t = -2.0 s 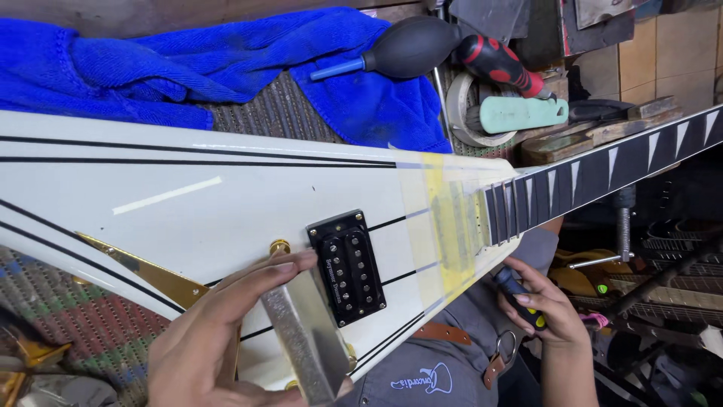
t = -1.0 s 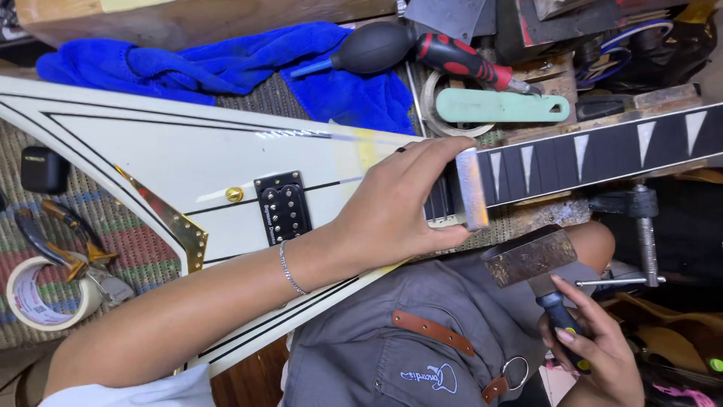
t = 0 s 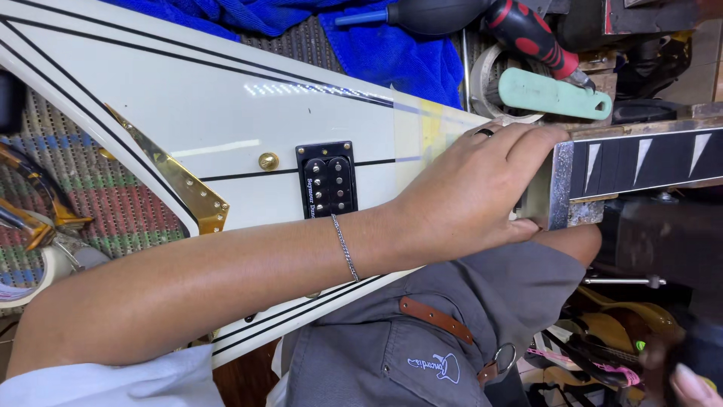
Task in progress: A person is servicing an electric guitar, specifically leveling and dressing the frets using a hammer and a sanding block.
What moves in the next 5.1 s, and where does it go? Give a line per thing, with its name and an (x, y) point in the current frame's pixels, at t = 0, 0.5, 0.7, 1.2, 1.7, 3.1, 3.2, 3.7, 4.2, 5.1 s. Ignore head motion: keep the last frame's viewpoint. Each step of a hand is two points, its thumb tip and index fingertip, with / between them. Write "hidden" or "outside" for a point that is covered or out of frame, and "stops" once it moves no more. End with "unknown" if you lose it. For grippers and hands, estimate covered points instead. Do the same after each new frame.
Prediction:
rectangular metal block: (554, 187) (555, 189) (552, 193) (551, 191) (549, 190) (551, 168) (579, 114) (239, 155) (204, 199) (207, 211)
steel hammer with black and yellow handle: (683, 283) (689, 195) (649, 197) (659, 238) (652, 195) (703, 270) (710, 317) (622, 268) (567, 255) (562, 205)
left hand: (529, 231)/(563, 135) (530, 232)/(557, 135) (540, 229)/(546, 146) (531, 235)/(552, 140) (531, 232)/(549, 143) (537, 218)/(553, 121) (582, 189)/(575, 44) (289, 222)/(219, 85) (229, 263)/(197, 127) (191, 283)/(205, 158)
right hand: (677, 359)/(650, 354) (676, 318)/(653, 308) (617, 288)/(680, 208) (626, 322)/(700, 248) (622, 291)/(691, 213) (686, 319)/(627, 311) (721, 334)/(681, 320) (576, 328)/(649, 284) (528, 311)/(579, 275) (529, 270)/(575, 218)

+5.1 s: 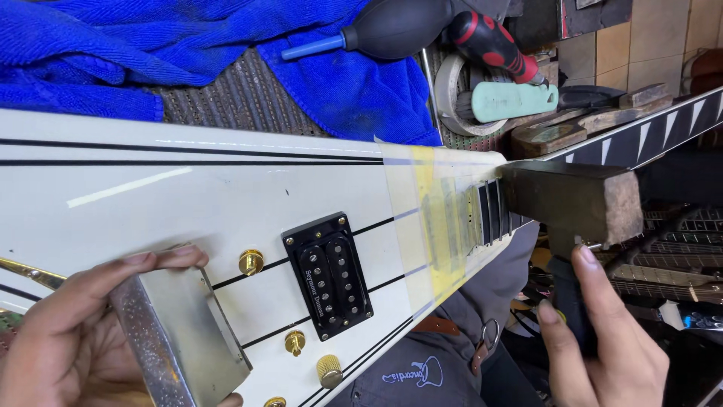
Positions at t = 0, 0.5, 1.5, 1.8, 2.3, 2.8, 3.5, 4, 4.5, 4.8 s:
rectangular metal block: (181, 337) (175, 338) (169, 339) (168, 341) (170, 340) (165, 338) (165, 341) (158, 340) (151, 341) (147, 341)
steel hammer with black and yellow handle: (567, 237) (568, 231) (596, 274) (586, 262) (585, 255) (584, 275) (573, 275) (613, 278) (586, 277) (592, 294)
left hand: outside/(155, 268) outside/(150, 258) outside/(140, 264) (138, 405)/(139, 270) outside/(143, 262) (146, 364)/(129, 268) (147, 388)/(129, 272) (125, 351)/(125, 273) (93, 337)/(113, 273) unknown
right hand: (547, 306)/(583, 251) (543, 295)/(582, 247) (553, 328)/(613, 290) (553, 325)/(606, 282) (564, 321)/(609, 272) (557, 330)/(604, 295) (545, 334)/(595, 292) (571, 335)/(636, 292) (551, 333)/(602, 291) (547, 338)/(600, 308)

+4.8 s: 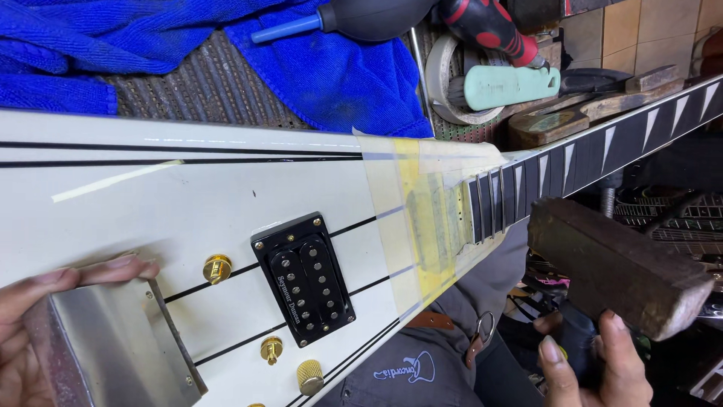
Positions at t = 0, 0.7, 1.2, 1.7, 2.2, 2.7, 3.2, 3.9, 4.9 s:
rectangular metal block: (120, 351) (112, 351) (113, 353) (113, 354) (29, 358) outside (40, 358) (44, 350) hidden
steel hammer with black and yellow handle: (593, 294) (563, 282) (581, 267) (597, 270) (534, 287) (478, 226) (489, 228) hidden (521, 246)
right hand: (545, 339)/(601, 309) (524, 326)/(574, 297) (537, 325)/(600, 286) (560, 327)/(621, 282) (558, 337)/(546, 281) (490, 252)/(483, 212) (518, 251)/(534, 204) (514, 299)/(538, 248) (492, 319)/(508, 279)

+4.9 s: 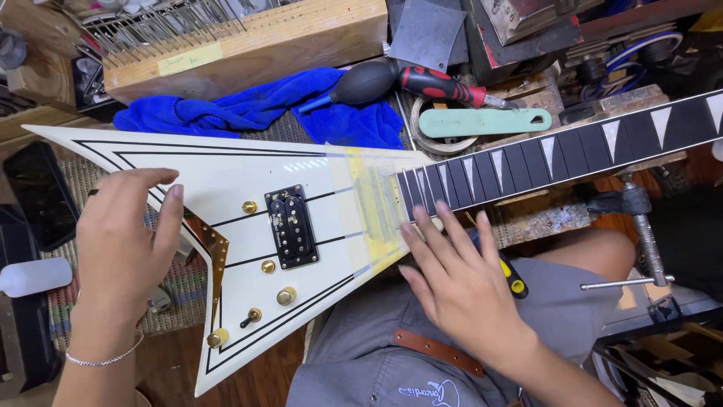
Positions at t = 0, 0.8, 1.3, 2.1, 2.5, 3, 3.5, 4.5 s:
short piece of fret wire: hidden hidden hidden (457, 289) (487, 275) (516, 239) (447, 235) (438, 178)
left hand: (173, 189)/(171, 178) (210, 4)/outside outside (465, 256)/(454, 268) (471, 267)/(459, 270) (456, 238)/(471, 215) (454, 236)/(452, 244) (417, 211)/(428, 179)
right hand: (403, 269)/(403, 227) (651, 281)/(616, 273) (662, 299)/(619, 286) (441, 323)/(467, 259) (449, 291)/(462, 247) (480, 245)/(460, 264) (440, 288)/(456, 212) (444, 217)/(431, 154)

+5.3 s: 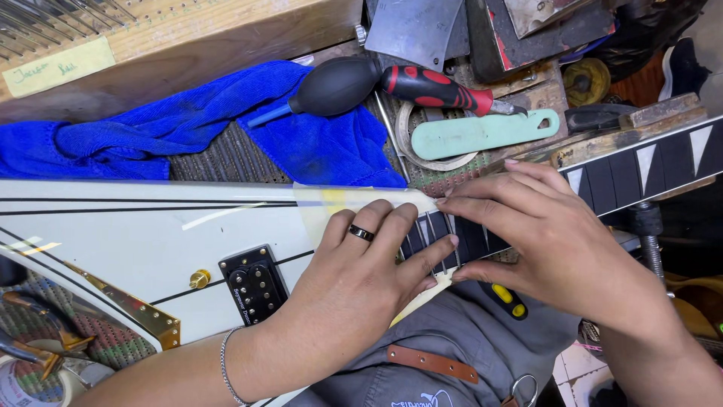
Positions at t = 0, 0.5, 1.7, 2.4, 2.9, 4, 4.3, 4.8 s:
steel hammer with black and yellow handle: (488, 284) (488, 284) (488, 298) (509, 318) (522, 320) (495, 259) (523, 298) (508, 315)
left hand: (435, 281)/(449, 238) (435, 278)/(446, 244) (424, 272)/(441, 246) (420, 260)/(442, 240) (406, 255)/(440, 230) (419, 300)/(457, 258) (411, 279)/(442, 233) (410, 269)/(437, 226)
right hand: (454, 280)/(444, 207) (460, 277)/(437, 211) (510, 334)/(513, 301) (499, 375)/(532, 319) (510, 382)/(596, 301) (495, 323)/(555, 247) (521, 368)/(595, 291) (505, 378)/(566, 322)

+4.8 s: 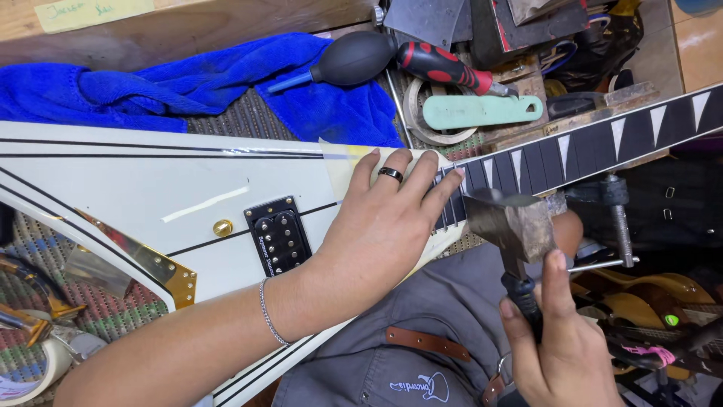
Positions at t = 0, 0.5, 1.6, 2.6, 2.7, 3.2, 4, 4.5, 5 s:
rectangular metal block: (101, 269) (101, 269) (99, 269) (491, 203) (494, 196) (493, 186) (492, 184) (490, 186) (492, 197)
steel hammer with black and yellow handle: (514, 253) (517, 254) (532, 231) (602, 296) (602, 294) (597, 268) (588, 268) (574, 269) (552, 201)
left hand: (429, 211)/(455, 169) (423, 209)/(453, 166) (146, 285)/(72, 257) (492, 247)/(478, 153) (496, 236)/(483, 148) (494, 227)/(475, 144) (490, 226)/(475, 146) (489, 222)/(480, 145) (480, 224)/(475, 142)
right hand: (508, 320)/(565, 253) (511, 321)/(571, 260) (522, 270)/(514, 283) (590, 333)/(684, 301) (590, 331)/(682, 299) (580, 306)/(664, 269) (584, 309)/(653, 267) (588, 293)/(609, 271) (567, 271)/(603, 175)

